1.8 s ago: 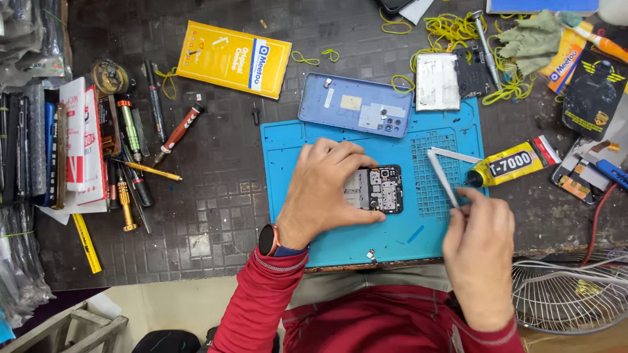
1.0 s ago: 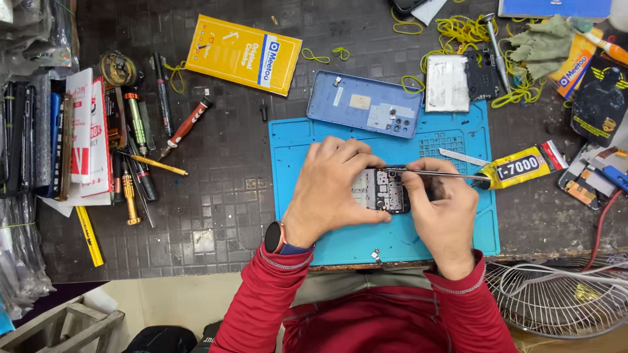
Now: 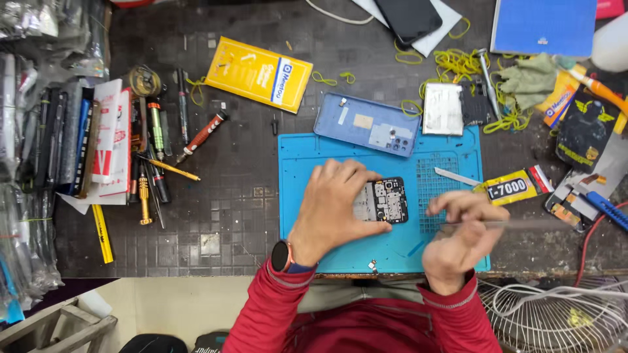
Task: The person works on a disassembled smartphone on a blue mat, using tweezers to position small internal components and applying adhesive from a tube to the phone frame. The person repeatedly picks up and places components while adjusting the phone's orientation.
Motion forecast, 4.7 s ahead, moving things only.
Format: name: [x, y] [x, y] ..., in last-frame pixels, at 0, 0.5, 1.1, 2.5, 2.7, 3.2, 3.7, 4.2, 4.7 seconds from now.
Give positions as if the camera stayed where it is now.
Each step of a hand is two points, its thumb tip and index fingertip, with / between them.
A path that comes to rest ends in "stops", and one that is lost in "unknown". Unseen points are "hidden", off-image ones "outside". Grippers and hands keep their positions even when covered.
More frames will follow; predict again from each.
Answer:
disassembled smartphone frame: [370, 201] [363, 211] [359, 212] [359, 208] [360, 208] [361, 209] [362, 209] [361, 209] [361, 202]
metal tweezers: [496, 225] [448, 186] hidden [434, 170] stops
small camera module with connector: [392, 132] [392, 132] hidden hidden [417, 203] [416, 208] [400, 198] [389, 198] [405, 183]
left hand: [387, 232]/[376, 179] [373, 244]/[372, 189] [375, 242]/[369, 188] [373, 241]/[369, 186] [374, 241]/[370, 186] [376, 241]/[369, 186] [376, 241]/[370, 186] [375, 240]/[369, 185] [376, 230]/[367, 177]
right hand: [477, 228]/[464, 220] [440, 201]/[455, 174] [390, 136]/[381, 124] [431, 190]/[426, 174] [421, 209]/[420, 194] [417, 218]/[422, 202] [407, 206]/[405, 191] [400, 203]/[397, 189] [375, 279]/[378, 253]

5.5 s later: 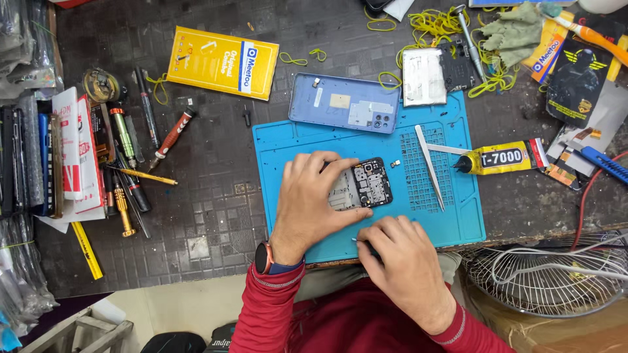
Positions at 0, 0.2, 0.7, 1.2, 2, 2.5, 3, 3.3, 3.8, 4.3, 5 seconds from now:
left hand: [368, 214]/[354, 161] [367, 215]/[354, 161] [366, 219]/[356, 165] [365, 229]/[358, 172] [365, 227]/[358, 172] stops
right hand: [361, 246]/[364, 236] [380, 230]/[387, 222] [407, 181]/[405, 167] [397, 182]/[400, 174] [385, 180]/[387, 172] [385, 181]/[384, 169] [384, 177]/[385, 170] [403, 181]/[397, 169] [389, 205]/[379, 177] [393, 206]/[383, 176] [432, 194]/[447, 178]

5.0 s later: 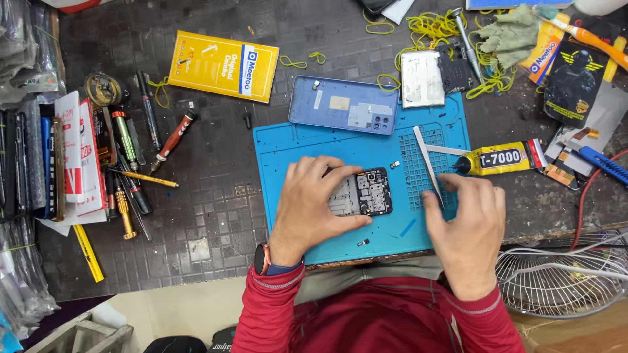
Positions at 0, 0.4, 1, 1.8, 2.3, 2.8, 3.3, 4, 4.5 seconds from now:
small camera module with connector: [395, 165] [395, 165] [392, 163] [402, 174] [391, 188] [392, 192] [386, 190] [378, 189] [374, 187]
right hand: [431, 194]/[445, 178] [410, 176]/[400, 155] [399, 170]/[394, 163] [405, 177]/[409, 171] [399, 194]/[400, 183] [397, 196]/[401, 186] [391, 198]/[393, 188] [384, 197]/[386, 185] [374, 194]/[378, 182]

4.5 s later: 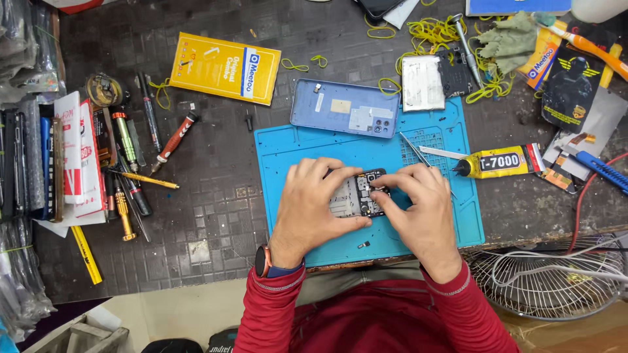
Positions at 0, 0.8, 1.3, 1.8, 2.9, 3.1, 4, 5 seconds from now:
small dark module with flex connector: [363, 244] [363, 248] [392, 215] [389, 193] [384, 195] [380, 194] [373, 190] hidden
right hand: [374, 196]/[378, 184] [369, 256]/[368, 245] [397, 219]/[399, 208] [393, 197]/[393, 187] [392, 206]/[389, 190] [387, 207]/[383, 189] [376, 196]/[378, 186] [382, 195]/[386, 178]

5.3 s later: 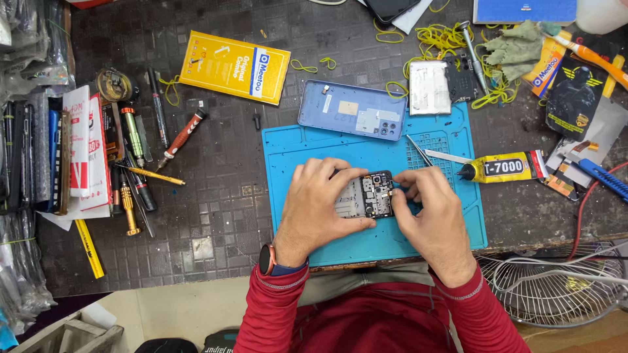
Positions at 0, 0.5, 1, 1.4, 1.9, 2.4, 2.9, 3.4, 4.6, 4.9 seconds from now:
small silver and black camera module: [326, 89] [326, 89] [326, 89] [324, 89] [349, 118] [376, 148] [403, 179] [399, 185] [389, 186] [390, 185]
left hand: [371, 229]/[363, 174] [370, 228]/[362, 173] [370, 229]/[359, 175] [371, 230]/[361, 174] [371, 229]/[363, 174] [370, 230]/[362, 174] [371, 230]/[362, 173] [371, 229]/[363, 173] [370, 207]/[362, 174] [370, 207]/[362, 174]
right hand: [396, 193]/[399, 178] [392, 190]/[400, 174] [359, 137]/[352, 122] [336, 94]/[324, 87] [326, 91]/[328, 84] [406, 124]/[407, 120] [407, 185]/[411, 172] [404, 190]/[405, 175] [391, 191]/[394, 178] [394, 191]/[395, 177]

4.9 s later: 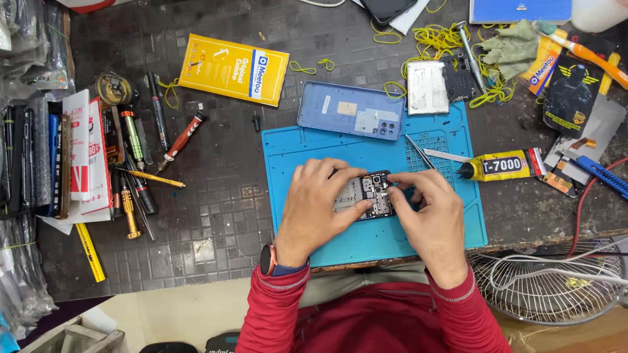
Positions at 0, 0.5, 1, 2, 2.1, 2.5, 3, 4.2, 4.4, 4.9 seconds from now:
small silver and black camera module: [390, 184] [406, 184] [409, 187] [391, 187] [391, 189] [391, 192] [391, 192] [381, 188] stops
left hand: [369, 206]/[361, 174] [369, 206]/[360, 173] [370, 206]/[361, 173] [368, 205]/[362, 173] [369, 206]/[362, 173] [367, 202]/[369, 189] stops
right hand: [393, 190]/[394, 176] [411, 188]/[406, 175] [415, 189]/[413, 180] [396, 191]/[397, 180] [399, 190]/[396, 179] [407, 178]/[408, 173] [401, 185]/[404, 174] [388, 191]/[388, 180] stops

